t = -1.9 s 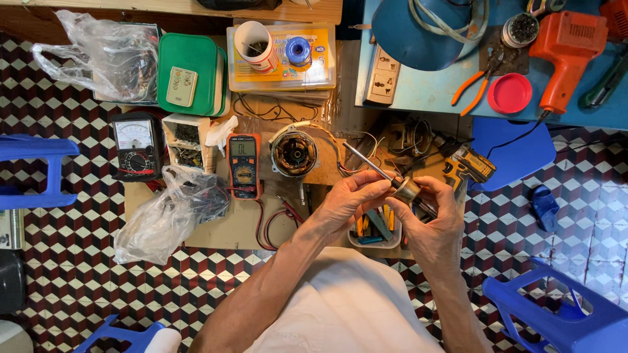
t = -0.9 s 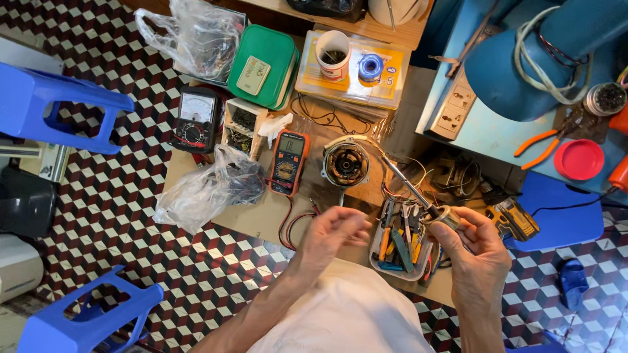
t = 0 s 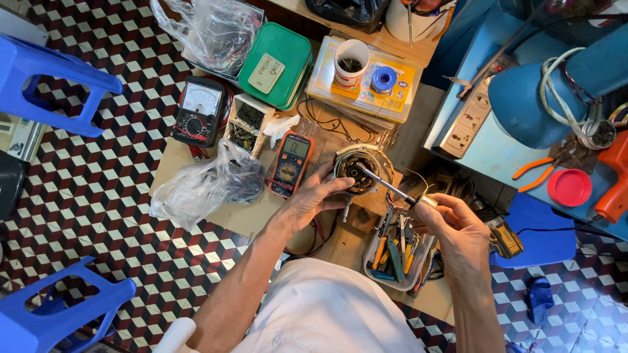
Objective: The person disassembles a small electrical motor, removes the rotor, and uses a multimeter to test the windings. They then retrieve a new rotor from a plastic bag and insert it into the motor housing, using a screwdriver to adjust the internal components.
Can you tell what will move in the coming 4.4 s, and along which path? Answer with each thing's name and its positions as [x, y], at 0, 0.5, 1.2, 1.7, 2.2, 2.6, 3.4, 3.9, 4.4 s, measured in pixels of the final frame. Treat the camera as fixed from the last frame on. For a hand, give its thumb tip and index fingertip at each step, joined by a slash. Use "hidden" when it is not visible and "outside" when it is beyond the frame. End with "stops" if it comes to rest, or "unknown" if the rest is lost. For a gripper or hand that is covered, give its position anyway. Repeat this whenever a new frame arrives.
metal rotor with long shaft: [418, 202] [420, 202] [405, 193] [391, 186] [393, 188] [392, 191] [387, 193] [380, 187] [378, 190]
round motor housing with copper windings: [356, 172] [364, 174] [368, 175] [366, 172] [370, 176] [366, 178] [360, 175] stops
left hand: [347, 182]/[347, 165] [361, 192]/[340, 162] [365, 194]/[342, 162] [365, 192]/[347, 161] [371, 196]/[350, 168] stops
right hand: [423, 208]/[427, 197] [412, 210]/[436, 198] [388, 194]/[414, 183] [379, 196]/[402, 180] [381, 196]/[403, 176] [384, 197]/[403, 177] [392, 198]/[392, 187] [380, 198]/[385, 183] [382, 189]/[385, 187]

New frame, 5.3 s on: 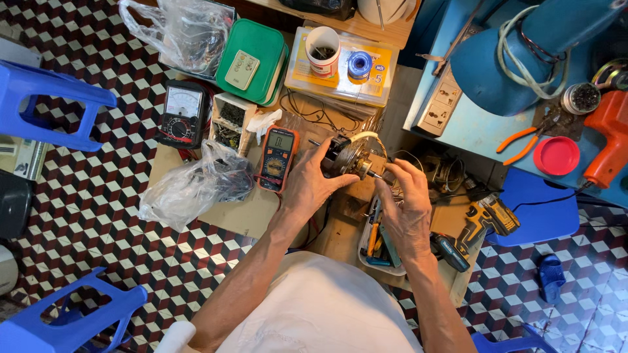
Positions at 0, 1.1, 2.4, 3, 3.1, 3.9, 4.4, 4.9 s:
right hand: [378, 184]/[387, 167] [361, 191]/[364, 168] [372, 151]/[380, 162] [377, 159]/[377, 159] [375, 163]/[376, 160] [366, 165]/[377, 161] [371, 163]/[376, 162] [372, 164]/[376, 163]

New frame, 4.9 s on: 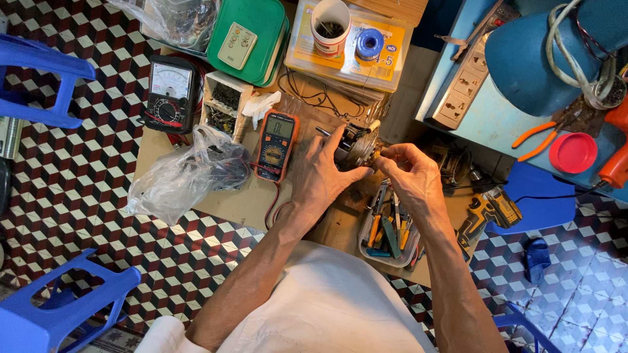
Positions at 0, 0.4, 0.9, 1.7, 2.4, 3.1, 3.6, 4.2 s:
metal rotor with long shaft: [375, 154] [374, 154] [375, 153] [374, 161] [373, 166] [380, 171] [381, 171] [386, 171]
round motor housing with copper windings: [357, 147] [357, 146] [358, 146] [358, 148] [359, 155] [367, 163] [366, 161] [371, 157]
left hand: [367, 174]/[342, 124] [368, 174]/[342, 124] [369, 175]/[342, 125] [368, 173]/[341, 124] [368, 179]/[340, 133] [381, 187]/[353, 143] [381, 188]/[347, 142] [382, 187]/[359, 139]
right hand: [381, 159]/[385, 157] [378, 161]/[384, 156] [378, 159]/[384, 157] [404, 176]/[393, 181] [399, 170]/[385, 186] stops

